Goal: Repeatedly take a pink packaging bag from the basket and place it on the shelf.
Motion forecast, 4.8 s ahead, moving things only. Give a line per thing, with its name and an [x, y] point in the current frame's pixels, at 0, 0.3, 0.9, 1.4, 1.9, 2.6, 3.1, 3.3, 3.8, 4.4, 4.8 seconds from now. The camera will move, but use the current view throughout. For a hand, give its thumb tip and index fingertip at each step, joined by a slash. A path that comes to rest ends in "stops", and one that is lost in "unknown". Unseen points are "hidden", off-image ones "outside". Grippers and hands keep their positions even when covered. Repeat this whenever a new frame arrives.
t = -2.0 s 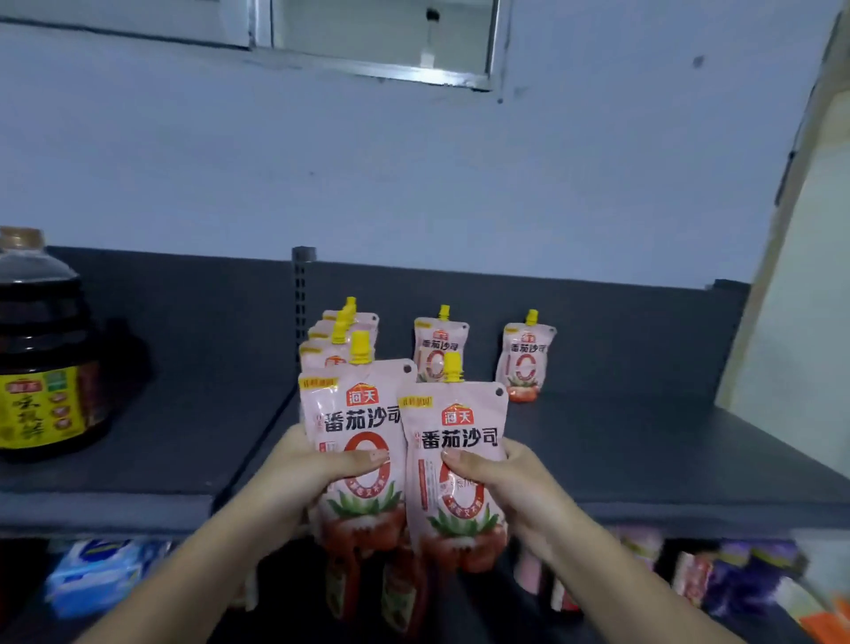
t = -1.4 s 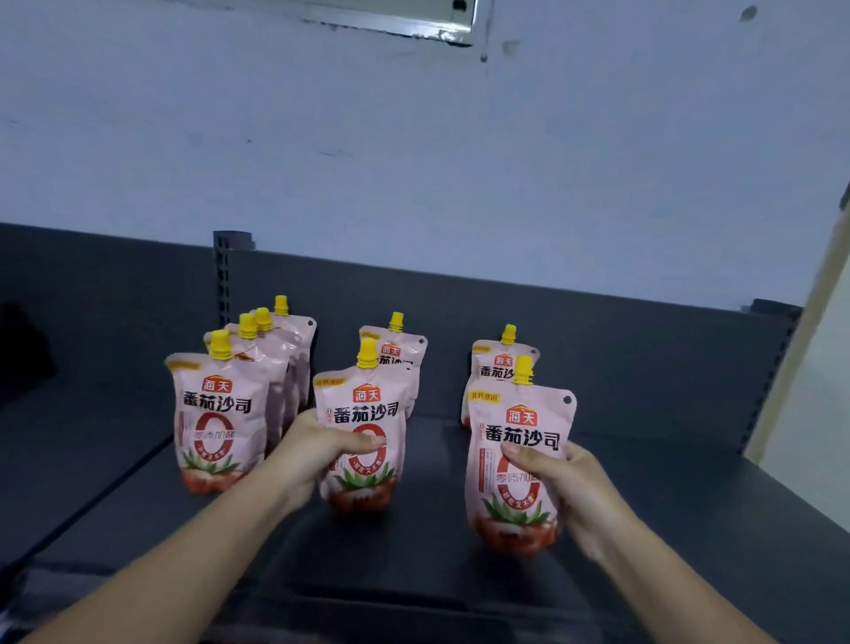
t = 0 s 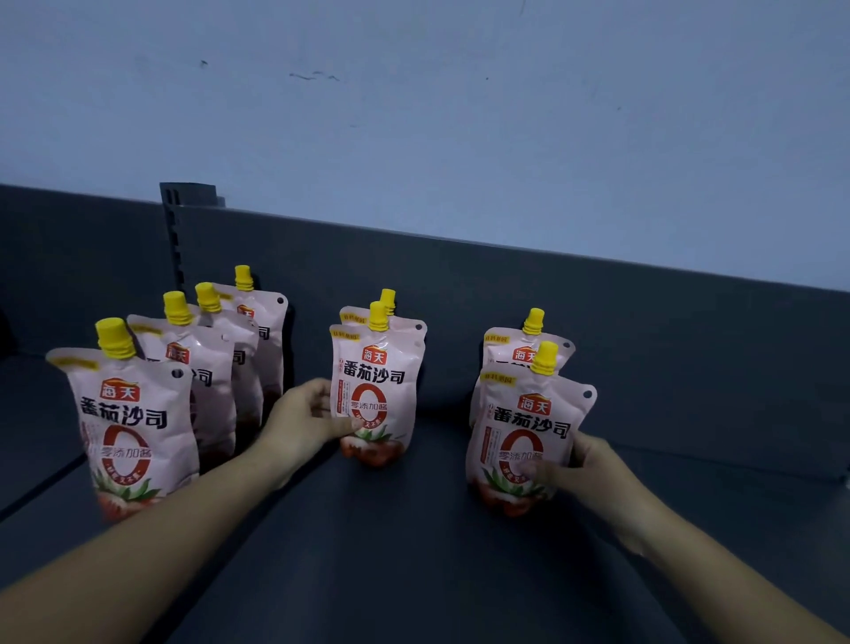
pink ketchup pouch with yellow cap: [373, 392] [374, 394] [377, 392] [377, 392] [377, 392] [377, 392] [377, 392] [377, 392] [377, 392] [407, 360] [396, 342]
pink ketchup pouch with yellow cap: [526, 436] [526, 437] [521, 380] [516, 388] [533, 397] [531, 429] [525, 413] stops
left hand: [361, 427]/[355, 399] [351, 416]/[331, 397] [516, 463]/[495, 355] [503, 466]/[501, 386] [496, 470]/[511, 372] [519, 457]/[520, 407] [512, 455]/[499, 417] [512, 457]/[496, 417] [396, 494]/[405, 490] [386, 441]/[379, 349] [393, 383]/[376, 306]
right hand: [519, 471]/[516, 441] [517, 474]/[514, 450] [509, 464]/[529, 346] [505, 468]/[510, 379] [562, 481]/[532, 389] [534, 493]/[556, 396] [547, 459]/[545, 437] [548, 461]/[554, 434] [414, 473]/[423, 426] [401, 393]/[408, 366] [398, 398]/[416, 313]

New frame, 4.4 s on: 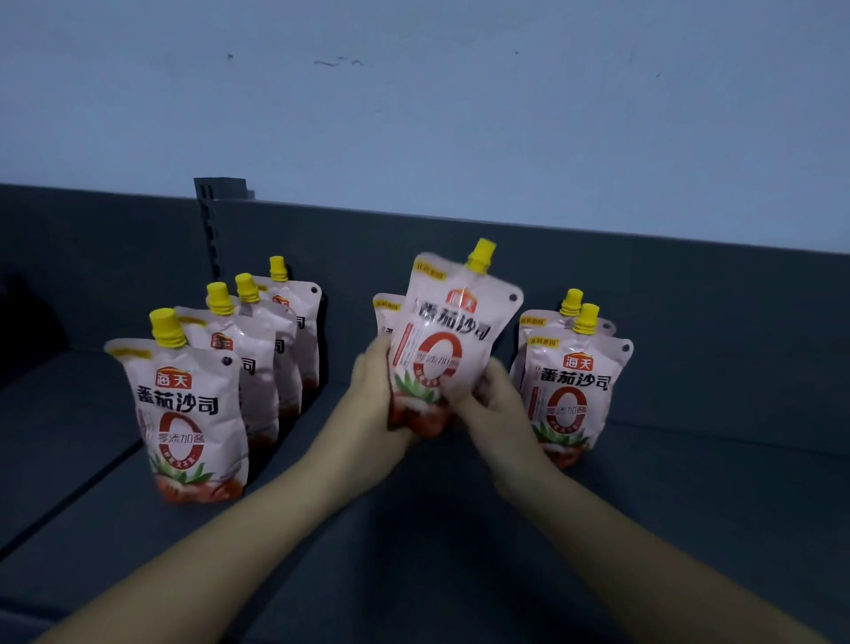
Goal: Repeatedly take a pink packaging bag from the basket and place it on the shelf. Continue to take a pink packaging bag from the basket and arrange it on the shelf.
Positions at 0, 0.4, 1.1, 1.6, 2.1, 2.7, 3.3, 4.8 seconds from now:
pink ketchup pouch with yellow cap: [445, 345] [439, 325] [439, 333] [425, 322] [402, 380] [406, 377] [406, 379] hidden
left hand: [428, 426]/[417, 335] [440, 366]/[417, 289] [416, 375]/[425, 318] [409, 370]/[399, 296] [410, 423]/[376, 325] [398, 420]/[382, 352] [380, 461]/[346, 382] unknown
right hand: [441, 378]/[445, 351] [442, 381]/[456, 296] [456, 377]/[458, 301] [458, 382]/[454, 305] [414, 440]/[420, 373] [414, 419]/[426, 384] [421, 446]/[442, 428] outside

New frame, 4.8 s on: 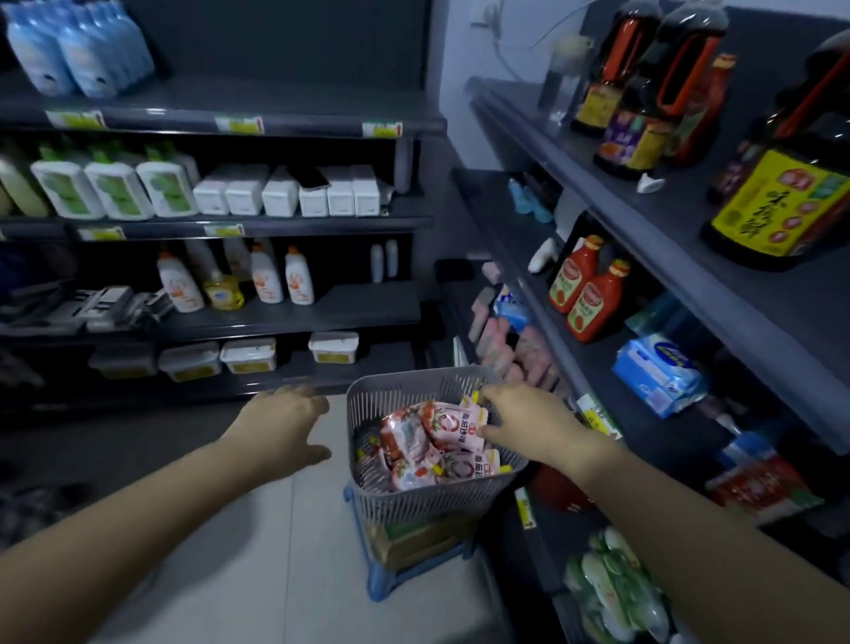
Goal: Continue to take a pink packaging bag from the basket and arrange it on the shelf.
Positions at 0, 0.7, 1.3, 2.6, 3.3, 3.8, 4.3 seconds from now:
pink ketchup pouch with yellow cap: [405, 433] [405, 433] [402, 425] [419, 387] [416, 290] [425, 241] [621, 297]
pink ketchup pouch with yellow cap: [456, 424] [456, 424] [453, 424] [483, 388] [461, 306] [500, 258] [751, 354]
left hand: [340, 436]/[335, 392] [372, 447]/[381, 421] [410, 436]/[425, 421] [419, 385]/[424, 403] [428, 300]/[425, 314] [434, 239]/[447, 247] [660, 292]/[660, 312]
right hand: [476, 421]/[484, 398] [481, 423]/[481, 422] [454, 409]/[444, 435] [494, 371]/[479, 381] [471, 292]/[450, 305] [485, 260]/[494, 250] [744, 323]/[744, 328]

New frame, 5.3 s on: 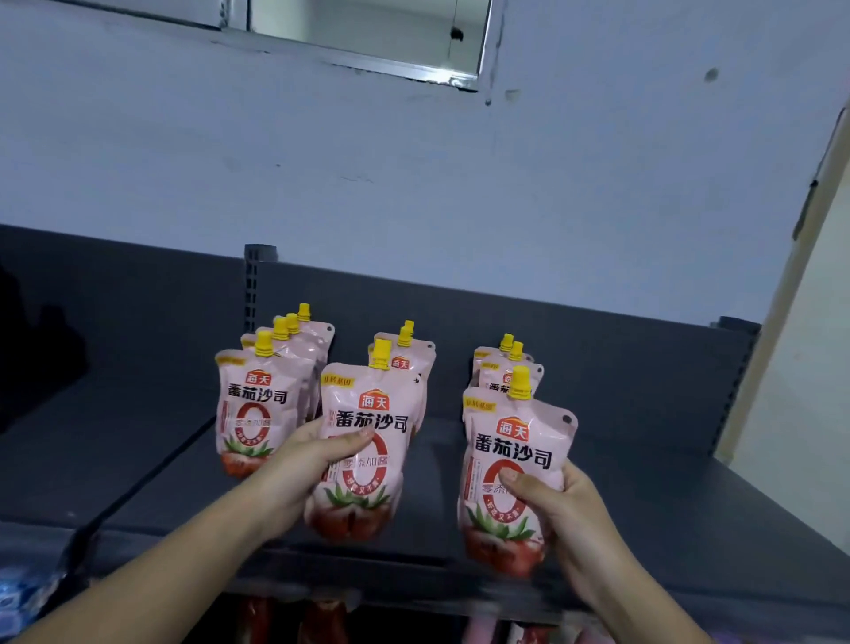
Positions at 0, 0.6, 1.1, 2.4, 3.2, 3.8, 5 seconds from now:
pink ketchup pouch with yellow cap: [364, 449] [391, 410] [396, 408] [428, 392] [428, 392] [428, 392] [400, 401]
pink ketchup pouch with yellow cap: [511, 478] [512, 434] [506, 426] [527, 365] [518, 364] [518, 422] [511, 416]
left hand: [373, 438]/[382, 427] [391, 412]/[402, 394] [391, 470]/[388, 427] [537, 406]/[512, 347] [501, 404]/[503, 350] [506, 456]/[494, 377] [381, 464]/[374, 413]
right hand: [499, 484]/[496, 459] [507, 438]/[504, 423] [507, 458]/[501, 434] [534, 426]/[536, 360] [526, 417]/[524, 373] [534, 471]/[537, 430] [398, 448]/[404, 415]

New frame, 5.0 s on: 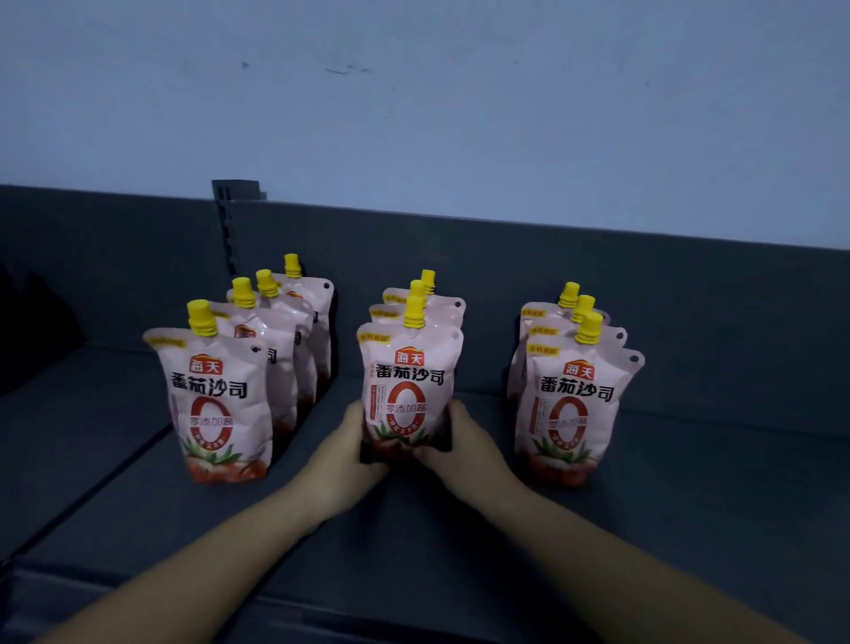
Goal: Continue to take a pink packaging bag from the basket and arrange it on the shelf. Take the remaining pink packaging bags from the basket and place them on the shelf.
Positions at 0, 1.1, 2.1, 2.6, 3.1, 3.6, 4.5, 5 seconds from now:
pink ketchup pouch with yellow cap: [408, 388] [393, 312] [392, 379] [407, 388] [409, 391] [409, 391] hidden hidden
left hand: [389, 466]/[382, 397] [394, 372]/[387, 290] [397, 386]/[393, 346] [398, 430]/[393, 388] [356, 475]/[348, 443] outside unknown
right hand: [409, 448]/[421, 400] [435, 361]/[415, 293] [414, 459]/[430, 350] [417, 417]/[433, 388] [409, 455]/[441, 462] outside outside outside

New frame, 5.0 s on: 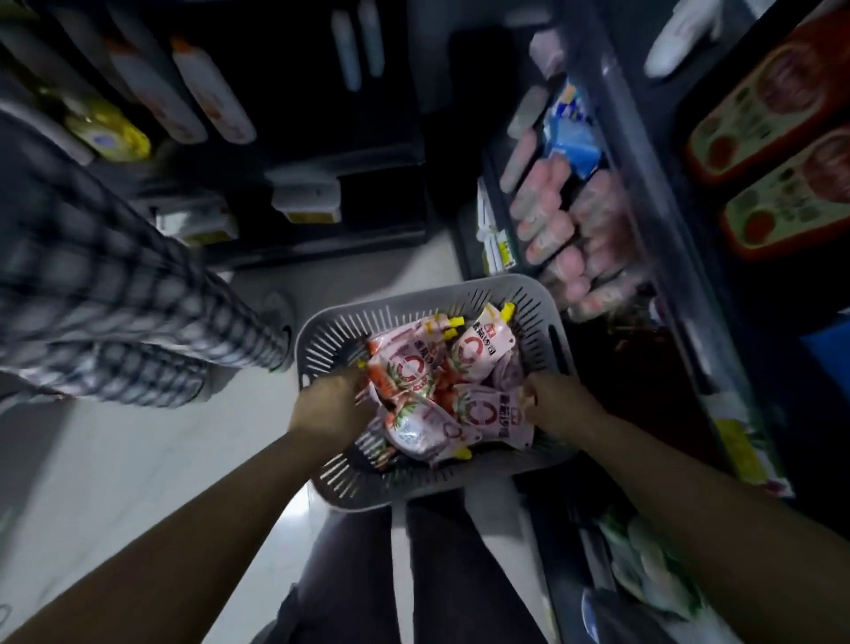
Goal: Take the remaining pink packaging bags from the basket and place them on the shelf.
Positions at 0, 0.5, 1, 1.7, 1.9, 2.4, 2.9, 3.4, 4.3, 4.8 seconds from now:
pink ketchup pouch with yellow cap: [408, 363] [408, 363] [411, 363] [403, 362] [402, 366] [411, 376] [414, 338] [390, 201] hidden hidden
pink ketchup pouch with yellow cap: [485, 413] [485, 413] [478, 415] [460, 368] [455, 372] [457, 381] [490, 340] [707, 269] hidden hidden
left hand: [371, 398]/[365, 381] [392, 370]/[377, 344] [407, 388]/[381, 348] [399, 382]/[403, 367] [394, 385]/[396, 382] [427, 364]/[428, 382] [427, 363]/[435, 358] [409, 232]/[476, 179] unknown
right hand: [528, 404]/[527, 399] [508, 409]/[516, 400] [517, 406]/[532, 398] [470, 332]/[476, 325] [459, 332]/[469, 336] [446, 378]/[451, 365] [485, 327]/[472, 322] [701, 245]/[690, 192] unknown

